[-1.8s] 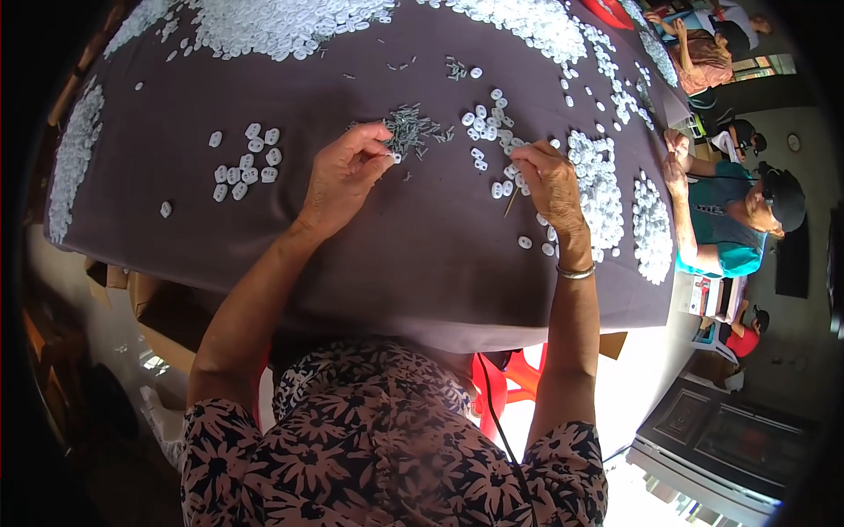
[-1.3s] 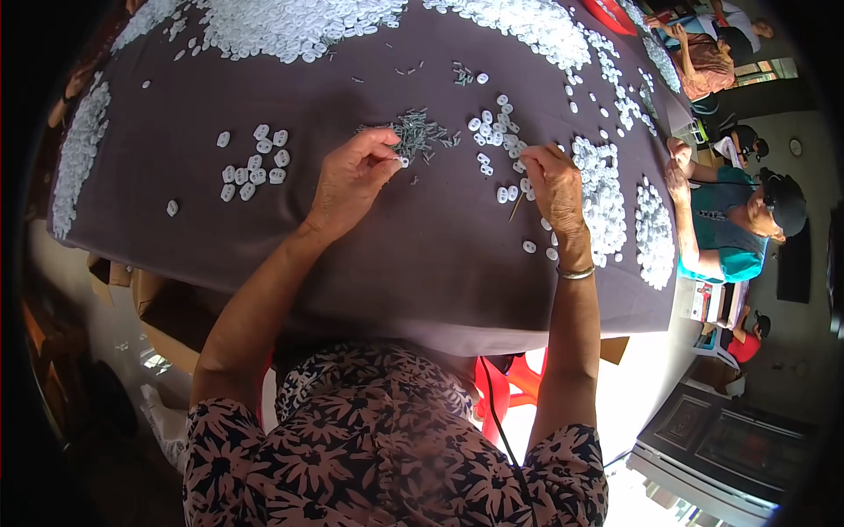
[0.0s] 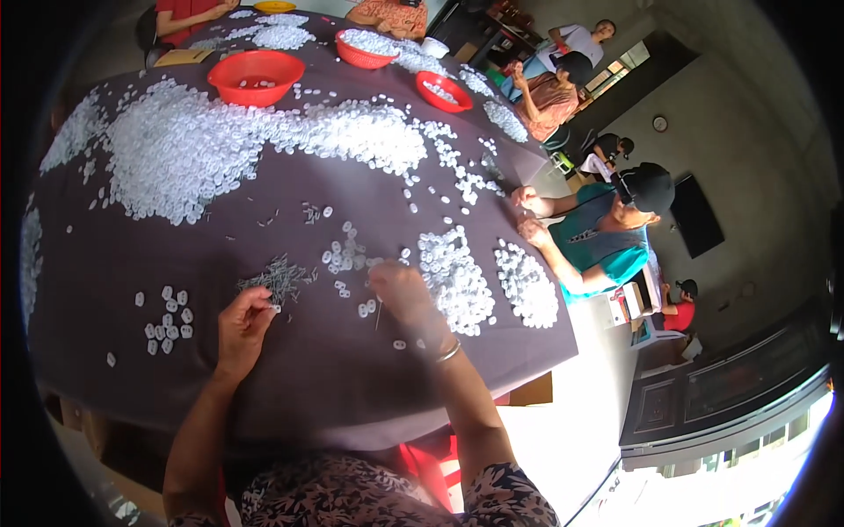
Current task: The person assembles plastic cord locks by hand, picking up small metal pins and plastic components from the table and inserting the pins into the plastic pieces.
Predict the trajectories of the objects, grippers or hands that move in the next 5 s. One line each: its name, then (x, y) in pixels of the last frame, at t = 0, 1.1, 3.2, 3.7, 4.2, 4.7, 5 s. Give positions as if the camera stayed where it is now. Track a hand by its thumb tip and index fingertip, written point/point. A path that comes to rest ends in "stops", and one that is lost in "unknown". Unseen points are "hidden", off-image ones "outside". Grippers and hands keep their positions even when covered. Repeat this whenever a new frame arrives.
right hand: (373, 282)/(377, 282) (376, 260)/(372, 255) (362, 287)/(366, 278) (349, 261)/(354, 253) (353, 257)/(355, 256) (373, 253)/(373, 248) (348, 251)/(349, 245)

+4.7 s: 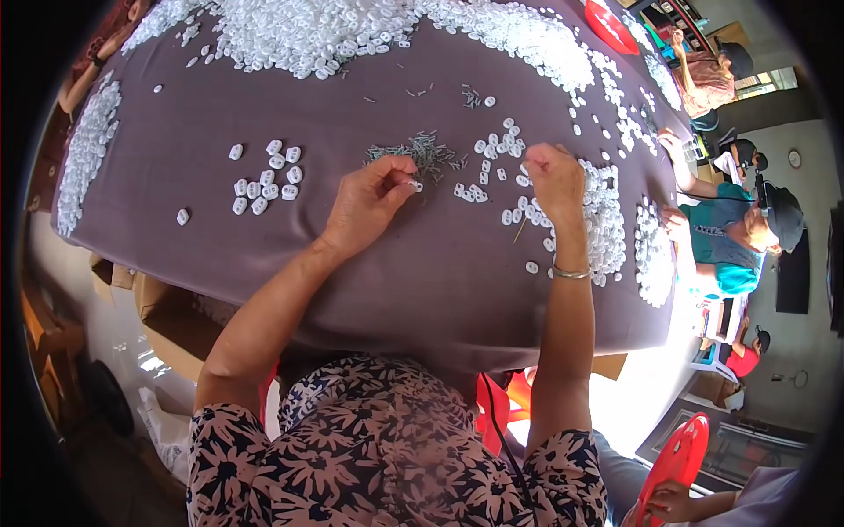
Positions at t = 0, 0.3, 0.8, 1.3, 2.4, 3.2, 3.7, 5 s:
small white plastic cord lock insert: (417, 186) (419, 185) (418, 187) (420, 187) (421, 185) (420, 185) (419, 178) (407, 164)
left hand: (410, 186)/(413, 170) (412, 186)/(415, 170) (412, 186)/(415, 171) (413, 187)/(417, 170) (413, 186)/(417, 170) (413, 185)/(416, 169) (411, 176)/(414, 159) (399, 165)/(400, 143)
right hand: (526, 164)/(527, 159) (499, 153)/(502, 148) (489, 148)/(489, 140) (497, 159)/(503, 160) (516, 166)/(517, 162) (525, 152)/(526, 148) (514, 156)/(518, 154) (419, 194)/(421, 193)

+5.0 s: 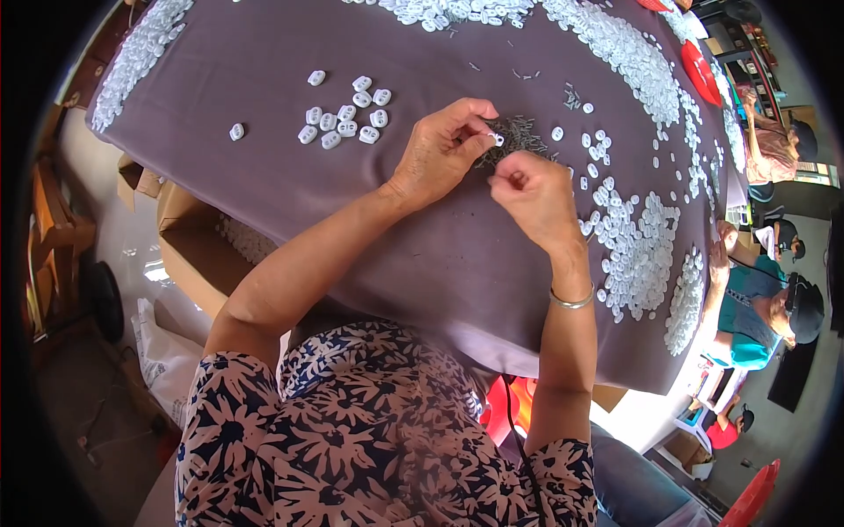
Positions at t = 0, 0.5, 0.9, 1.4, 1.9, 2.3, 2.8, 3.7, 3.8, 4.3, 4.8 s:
small white plastic cord lock insert: (497, 140) (510, 166) (509, 164) (501, 160) (498, 158) (502, 159) (502, 160) stops
white oval cord lock shell: hidden hidden hidden hidden hidden hidden (589, 164) (519, 149) (520, 150) (514, 153) (506, 156)
left hand: (489, 139)/(496, 117) (501, 164)/(512, 134) (501, 161)/(508, 129) (494, 157)/(493, 120) (490, 155)/(492, 120) (495, 156)/(495, 125) (495, 157)/(495, 125) (496, 160)/(502, 127) (498, 161)/(503, 126) (499, 162)/(505, 127) (502, 163)/(499, 115)
right hand: (499, 174)/(502, 174) (520, 153)/(516, 147) (516, 153)/(512, 150) (507, 150)/(504, 152) (507, 148)/(504, 148) (617, 161)/(614, 156) (594, 169)/(593, 159) (524, 145)/(523, 139) (524, 145)/(522, 140) (519, 146)/(517, 141) (510, 150)/(508, 147)

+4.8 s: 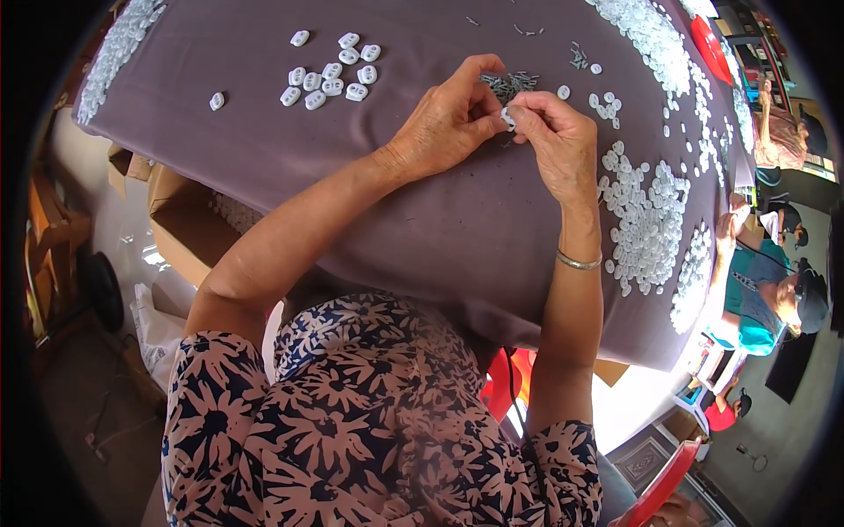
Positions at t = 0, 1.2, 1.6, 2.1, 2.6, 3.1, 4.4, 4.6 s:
white oval cord lock shell: (508, 116) (505, 120) (491, 109) (472, 97) (452, 84) hidden (328, 107) (328, 107)
left hand: (503, 123)/(500, 74) (503, 119)/(502, 76) (502, 124)/(520, 98) (488, 124)/(519, 121) (445, 79)/(448, 69) (371, 77)/(375, 62) (497, 121)/(505, 76) (498, 118)/(503, 72)
right hand: (512, 109)/(510, 106) (496, 133)/(507, 107) (491, 136)/(511, 129) (488, 137)/(501, 142) (477, 128)/(508, 135) (604, 137)/(608, 136) (515, 123)/(517, 125) (513, 122)/(513, 124)

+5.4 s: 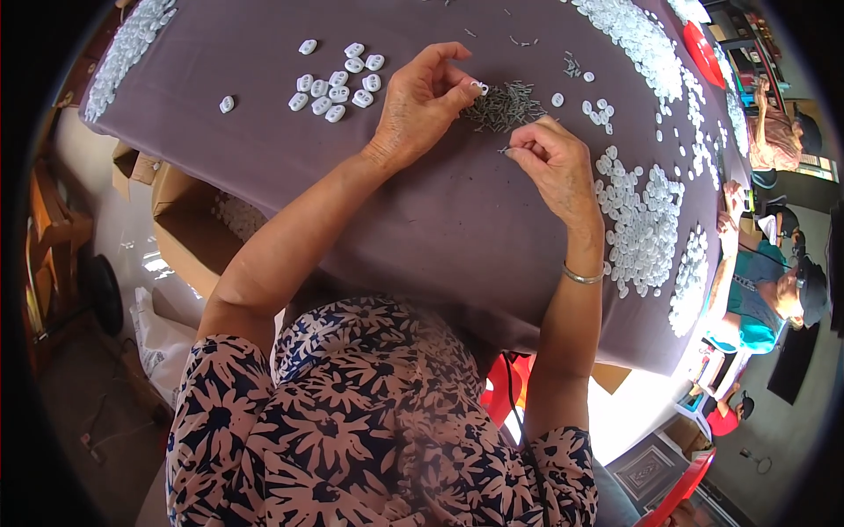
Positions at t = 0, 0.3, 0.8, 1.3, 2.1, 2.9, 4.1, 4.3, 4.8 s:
small white plastic cord lock insert: (481, 88) (483, 92) (486, 96) (485, 101) (507, 138) (500, 135) (495, 124) (501, 130) (491, 129)
left hand: (476, 86)/(470, 59) (477, 90)/(471, 65) (479, 96)/(479, 70) (479, 99)/(481, 76) (499, 138)/(511, 100) (490, 134)/(487, 86) (490, 124)/(482, 75) (492, 129)/(496, 95) (482, 130)/(484, 121)
right hand: (513, 150)/(519, 145) (502, 149)/(507, 144) (527, 136)/(530, 141) (516, 143)/(515, 136) (537, 120)/(542, 103) (506, 125)/(514, 103) (504, 127)/(501, 128) (507, 129)/(505, 131) (599, 123)/(596, 120)

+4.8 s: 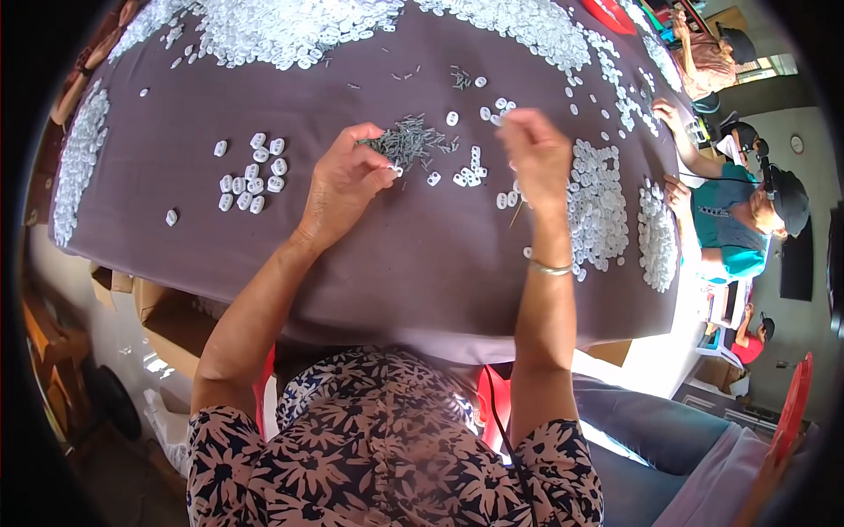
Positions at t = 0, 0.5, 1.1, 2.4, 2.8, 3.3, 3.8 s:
white oval cord lock shell: hidden hidden hidden hidden (471, 174) (454, 210) (451, 216)
left hand: (389, 174)/(388, 165) (394, 169)/(387, 133) (397, 168)/(391, 138) (390, 163)/(390, 152) (391, 164)/(390, 147) (395, 162)/(390, 133) (394, 164)/(391, 131)
right hand: (499, 125)/(496, 123) (506, 113)/(511, 109) (500, 170)/(503, 158) (544, 151)/(549, 132) (481, 174)/(474, 162) (486, 192)/(489, 182) (456, 216)/(455, 206)

